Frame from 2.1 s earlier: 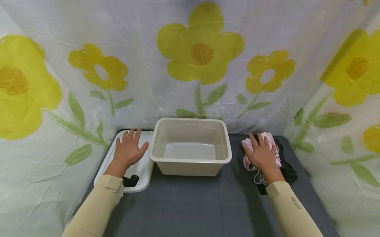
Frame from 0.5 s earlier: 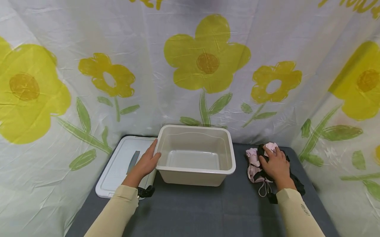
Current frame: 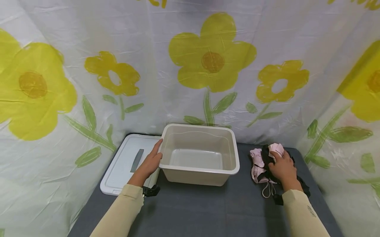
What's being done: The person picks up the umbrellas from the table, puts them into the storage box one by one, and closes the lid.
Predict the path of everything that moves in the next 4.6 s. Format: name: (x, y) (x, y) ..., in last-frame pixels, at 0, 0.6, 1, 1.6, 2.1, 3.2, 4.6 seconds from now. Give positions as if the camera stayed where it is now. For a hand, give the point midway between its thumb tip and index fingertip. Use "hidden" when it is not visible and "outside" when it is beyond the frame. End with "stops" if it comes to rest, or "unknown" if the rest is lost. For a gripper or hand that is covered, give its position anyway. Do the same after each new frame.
pink folded umbrella: (278, 153) (278, 154) (279, 153) (280, 154) (280, 151) (261, 143) (230, 139)
right hand: (267, 157) (268, 158) (270, 158) (272, 158) (273, 157) (256, 147) (228, 143)

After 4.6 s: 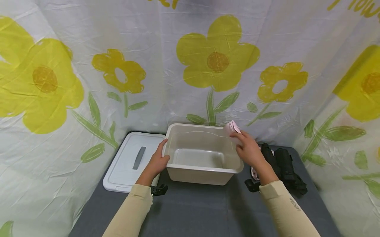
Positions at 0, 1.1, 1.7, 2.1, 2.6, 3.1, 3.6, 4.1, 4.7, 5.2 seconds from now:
pink folded umbrella: (235, 135) (218, 135) (212, 137) (207, 138) (201, 139) (197, 141) (193, 146) (190, 149) (188, 152) (187, 153)
right hand: (231, 140) (214, 138) (206, 137) (201, 138) (196, 139) (191, 141) (188, 145) (185, 147) (182, 150) (183, 151)

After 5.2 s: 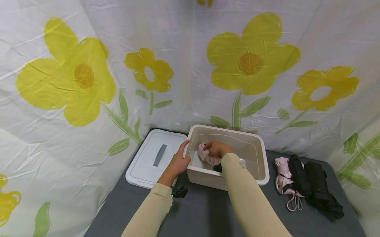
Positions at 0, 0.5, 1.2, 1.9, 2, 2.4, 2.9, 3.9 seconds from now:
pink folded umbrella: (208, 156) (200, 159) stops
right hand: (204, 153) (200, 145) (204, 145) (214, 148) (215, 147) (221, 147) (229, 148) (248, 150)

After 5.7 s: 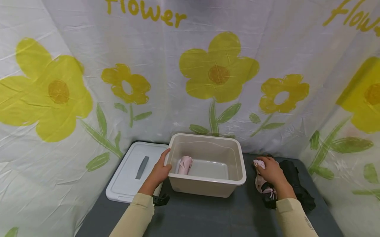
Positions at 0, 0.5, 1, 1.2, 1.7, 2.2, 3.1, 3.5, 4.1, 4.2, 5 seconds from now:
black folded umbrella: (275, 171) (275, 171) (275, 171) (275, 171) (275, 172) (275, 172) (276, 173) (278, 174) (277, 172) (276, 171) (267, 164)
right hand: (252, 161) (258, 165) (261, 168) (262, 168) (264, 169) (264, 168) (266, 168) (269, 168) (267, 163) (266, 163) (257, 156)

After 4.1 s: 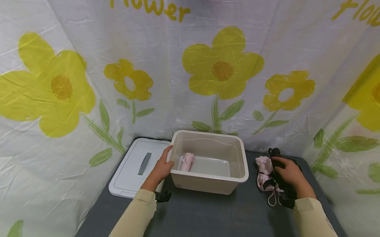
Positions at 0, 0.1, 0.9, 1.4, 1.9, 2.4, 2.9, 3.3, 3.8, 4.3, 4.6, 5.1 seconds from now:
black folded umbrella: (280, 170) (279, 169) (271, 162) (264, 158) (256, 156) (248, 153) (239, 153) (232, 153) (226, 153) (223, 154) (220, 154) (219, 154)
right hand: (269, 162) (269, 161) (260, 154) (254, 151) (247, 150) (239, 148) (230, 147) (223, 147) (217, 148) (213, 149) (210, 150) (208, 150)

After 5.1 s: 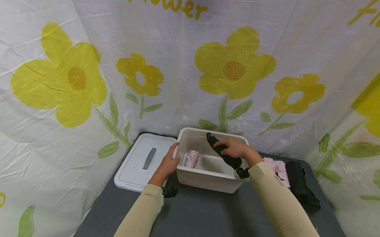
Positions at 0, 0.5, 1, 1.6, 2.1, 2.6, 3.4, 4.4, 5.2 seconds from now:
black folded umbrella: (226, 153) (224, 153) (223, 154) (221, 157) (219, 160) (214, 161) (205, 163) (200, 163) (200, 163)
right hand: (214, 148) (213, 149) (212, 150) (210, 152) (209, 156) (205, 158) (203, 154) (205, 150) (209, 147)

